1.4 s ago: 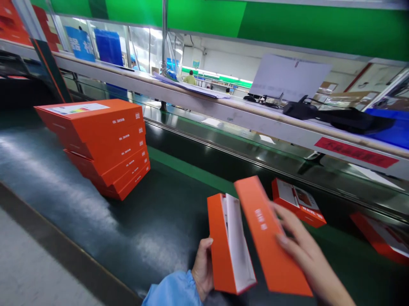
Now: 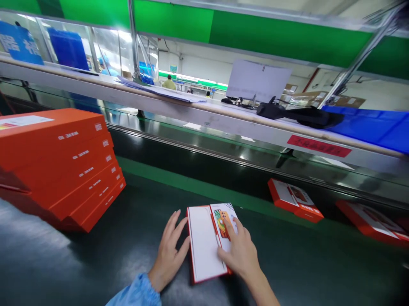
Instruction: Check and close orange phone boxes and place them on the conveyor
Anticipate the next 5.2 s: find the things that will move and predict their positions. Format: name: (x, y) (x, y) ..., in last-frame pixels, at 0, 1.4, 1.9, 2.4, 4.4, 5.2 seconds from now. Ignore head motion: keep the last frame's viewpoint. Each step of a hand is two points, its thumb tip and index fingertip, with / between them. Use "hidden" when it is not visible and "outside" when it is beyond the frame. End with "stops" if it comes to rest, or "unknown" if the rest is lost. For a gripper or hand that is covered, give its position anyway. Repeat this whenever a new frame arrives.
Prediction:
orange phone box lid: (226, 228) (247, 201) stops
orange box base with white insert: (204, 243) (220, 190) stops
orange phone box lid: (48, 134) (58, 127) (206, 234) (235, 269) (219, 261) (223, 223)
left hand: (185, 236)/(187, 220) (26, 138)/outside (155, 260)/(165, 243) outside/(217, 258) outside/(207, 240) (180, 272)/(185, 253)

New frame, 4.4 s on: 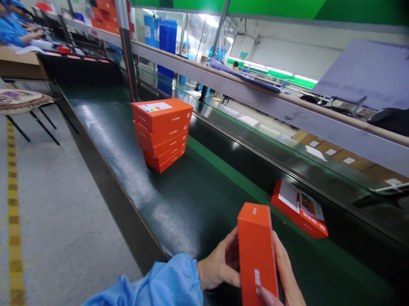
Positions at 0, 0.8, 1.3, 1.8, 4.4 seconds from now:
orange phone box lid: (257, 253) (261, 227) (250, 219) (267, 176) (295, 206)
orange box base with white insert: hidden (233, 239) (229, 228) (249, 166) (273, 191)
orange phone box lid: (163, 113) (163, 113) (163, 113) (163, 113) (264, 272)
left hand: (246, 294)/(250, 229) (216, 238)/(221, 228) (213, 228)/(216, 206) (206, 217)/(213, 207) outside/(246, 245)
right hand: (258, 275)/(268, 236) (263, 225)/(271, 212) (244, 233)/(250, 212) (258, 170)/(268, 174) unknown

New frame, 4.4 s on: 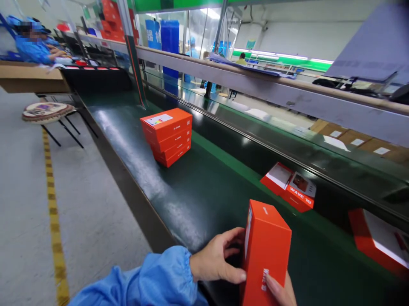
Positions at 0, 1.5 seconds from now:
orange phone box lid: (265, 253) (256, 219)
left hand: (249, 288)/(250, 231) (219, 229)/(222, 205)

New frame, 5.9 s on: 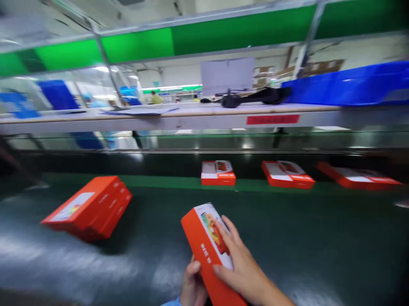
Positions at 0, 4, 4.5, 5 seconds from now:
orange phone box lid: (211, 251) (175, 175) stops
orange phone box lid: (83, 207) (111, 197) (205, 269) (205, 254)
left hand: (198, 263)/(205, 242) (117, 203)/(110, 193) unknown

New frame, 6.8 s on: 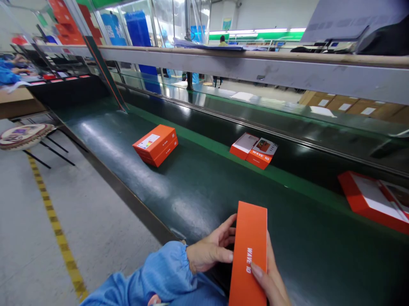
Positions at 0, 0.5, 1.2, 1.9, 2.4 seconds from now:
orange phone box lid: (249, 253) (255, 254) (355, 267) (268, 227) (257, 219)
orange box base with white insert: hidden (230, 248) (235, 240) (235, 202) (232, 199)
left hand: (236, 263)/(240, 217) (230, 260)/(239, 221) (215, 227)/(217, 225) (224, 189)/(227, 184) (223, 188)/(229, 176)
right hand: (255, 258)/(263, 231) (262, 256)/(272, 228) (298, 244)/(309, 220) (262, 222)/(265, 209) (254, 219)/(261, 208)

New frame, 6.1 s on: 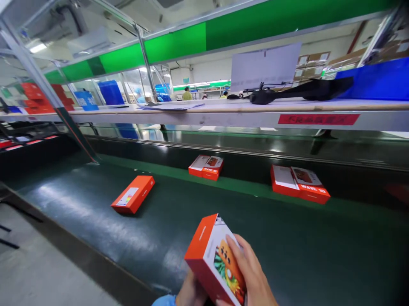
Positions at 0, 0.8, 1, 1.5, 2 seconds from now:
orange phone box lid: (216, 259) (222, 256) (221, 255) (266, 234) (237, 238)
orange box base with white insert: hidden hidden hidden (222, 264) (210, 227)
left hand: (198, 258)/(218, 253) (219, 300)/(224, 260) (211, 284)/(222, 259) (204, 263)/(221, 257) (205, 220)/(204, 209)
right hand: (220, 299)/(229, 240) (222, 284)/(236, 235) (226, 277)/(232, 231) (262, 228)/(264, 202) (237, 240)/(242, 225)

